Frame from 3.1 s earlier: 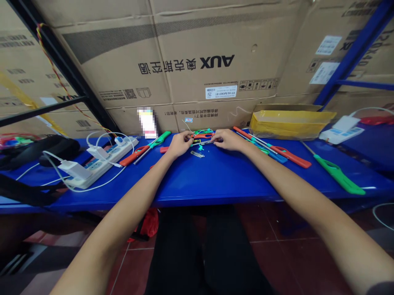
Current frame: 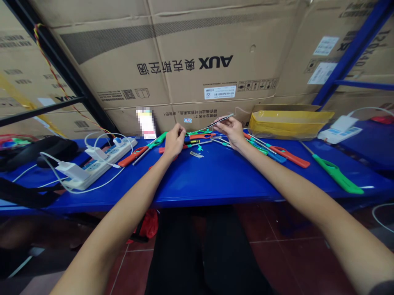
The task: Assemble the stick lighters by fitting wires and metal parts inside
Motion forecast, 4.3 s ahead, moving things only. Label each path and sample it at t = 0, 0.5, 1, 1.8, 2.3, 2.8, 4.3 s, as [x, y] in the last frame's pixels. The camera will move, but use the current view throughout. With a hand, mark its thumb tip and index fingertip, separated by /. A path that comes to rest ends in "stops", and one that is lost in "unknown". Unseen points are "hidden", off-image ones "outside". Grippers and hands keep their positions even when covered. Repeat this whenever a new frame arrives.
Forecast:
metal lighter tube with green end and wire: [220, 120] [220, 120] [220, 122] [212, 127] [215, 125] [216, 127] [210, 134]
left hand: [184, 132]/[184, 135] [186, 134]/[186, 136] [187, 135]/[187, 136] [200, 138]/[203, 137] [200, 138]/[200, 140] [197, 136]/[197, 141] [192, 137]/[192, 143]
right hand: [215, 123]/[218, 121] [214, 122]/[216, 122] [213, 125]/[218, 123] [206, 129]/[212, 126] [210, 127]/[215, 125] [210, 128]/[215, 127] [206, 138]/[205, 135]

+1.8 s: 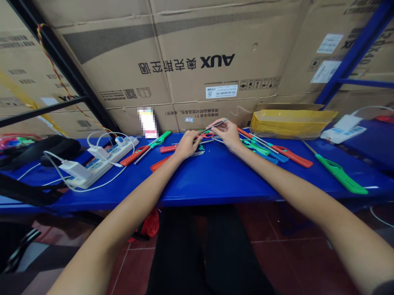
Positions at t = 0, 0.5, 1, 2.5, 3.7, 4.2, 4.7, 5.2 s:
metal lighter tube with green end and wire: [213, 126] [217, 124] [217, 127] [212, 134] [211, 134] [209, 135] stops
left hand: [201, 138]/[204, 136] [201, 137]/[201, 139] [199, 135]/[198, 140] [194, 136]/[193, 143] [199, 137]/[195, 142] [198, 135]/[197, 141] [199, 135]/[198, 142] [196, 135]/[196, 138]
right hand: [208, 128]/[214, 126] [211, 126]/[216, 124] [211, 128]/[217, 127] [207, 137]/[206, 134] [208, 136]/[208, 141] [210, 137]/[209, 141] [207, 137]/[209, 141] [208, 136]/[206, 138]

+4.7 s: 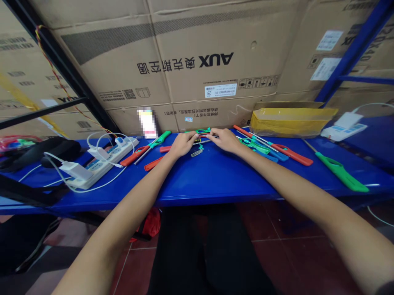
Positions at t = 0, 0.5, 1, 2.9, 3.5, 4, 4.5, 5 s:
metal lighter tube with green end and wire: [208, 134] [207, 134] [207, 135] hidden [207, 139] [208, 139] [215, 135] [218, 135]
left hand: [198, 134]/[198, 141] [195, 134]/[196, 137] [196, 134]/[196, 136] [202, 142]/[205, 143] [203, 140]/[207, 138] [199, 139]/[202, 141] [196, 138]/[198, 139] [196, 141]/[196, 139]
right hand: [206, 136]/[209, 140] [208, 136]/[206, 138] [209, 138]/[208, 140] [203, 141]/[207, 145] [209, 139]/[208, 141] [210, 140]/[206, 142] [221, 137]/[217, 136] [222, 137]/[222, 139]

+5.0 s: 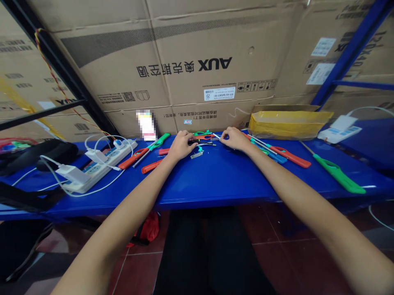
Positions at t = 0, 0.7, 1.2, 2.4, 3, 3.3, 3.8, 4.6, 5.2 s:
metal lighter tube with green end and wire: [217, 137] [212, 135] [211, 138] [210, 136] [211, 135] [211, 133] [212, 131] [214, 135] [210, 136]
left hand: [195, 143]/[195, 141] [206, 142]/[207, 140] [206, 143]/[207, 141] [199, 138]/[198, 142] [199, 137]/[198, 139] [197, 135]/[196, 140] [197, 133]/[195, 140] [205, 137]/[200, 145] [201, 138]/[195, 146]
right hand: [221, 140]/[221, 141] [207, 137]/[212, 135] [208, 140]/[206, 140] [216, 136]/[213, 139] [216, 134]/[212, 135] [217, 133]/[214, 134] [218, 130]/[215, 132] [222, 132]/[217, 134] [218, 134]/[214, 137]

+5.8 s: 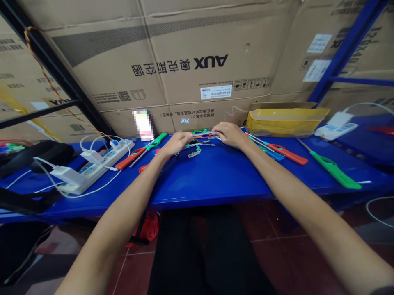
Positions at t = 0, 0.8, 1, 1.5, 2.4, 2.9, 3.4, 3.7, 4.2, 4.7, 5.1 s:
metal lighter tube with green end and wire: [206, 134] [204, 143] [202, 142] [200, 133] [201, 145] [201, 139] [206, 130] [206, 129] [203, 132] [201, 141] [202, 144]
left hand: [193, 133]/[186, 142] [203, 146]/[200, 150] [192, 143]/[186, 149] [190, 133]/[189, 135] [198, 147]/[199, 144] [195, 142]/[199, 139] [193, 142]/[191, 140] [194, 143]/[189, 142] [194, 143]/[191, 141] [193, 144]/[189, 143] [198, 146]/[196, 145]
right hand: [213, 132]/[210, 135] [206, 147]/[202, 148] [215, 141]/[210, 141] [210, 133]/[207, 135] [203, 145]/[200, 145] [205, 139]/[204, 140] [208, 122]/[211, 125] [206, 122]/[208, 124] [201, 132]/[203, 133] [204, 141]/[202, 142] [203, 146]/[200, 148]

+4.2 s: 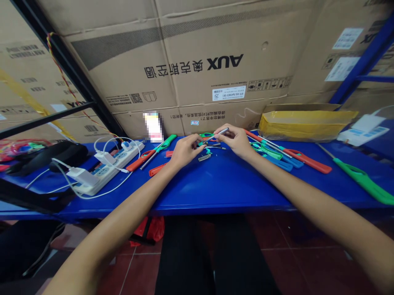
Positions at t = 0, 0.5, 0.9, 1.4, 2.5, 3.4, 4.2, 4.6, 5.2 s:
metal lighter tube with green end and wire: [215, 135] [212, 145] [213, 147] [215, 149] [212, 143] [212, 145] [213, 143] [218, 141] [220, 140]
left hand: [205, 146]/[202, 144] [204, 147]/[199, 146] [208, 149]/[207, 148] [206, 152]/[212, 147] [207, 146]/[205, 145] [208, 148]/[207, 146] [206, 146]/[205, 146] [199, 142]/[197, 144] [187, 137]/[185, 140]
right hand: [213, 135]/[215, 136] [215, 145]/[213, 145] [213, 149]/[211, 151] [207, 153]/[220, 154] [212, 143]/[210, 145] [212, 146]/[210, 148] [209, 146]/[207, 144] [215, 142]/[213, 142] [217, 141]/[216, 142]

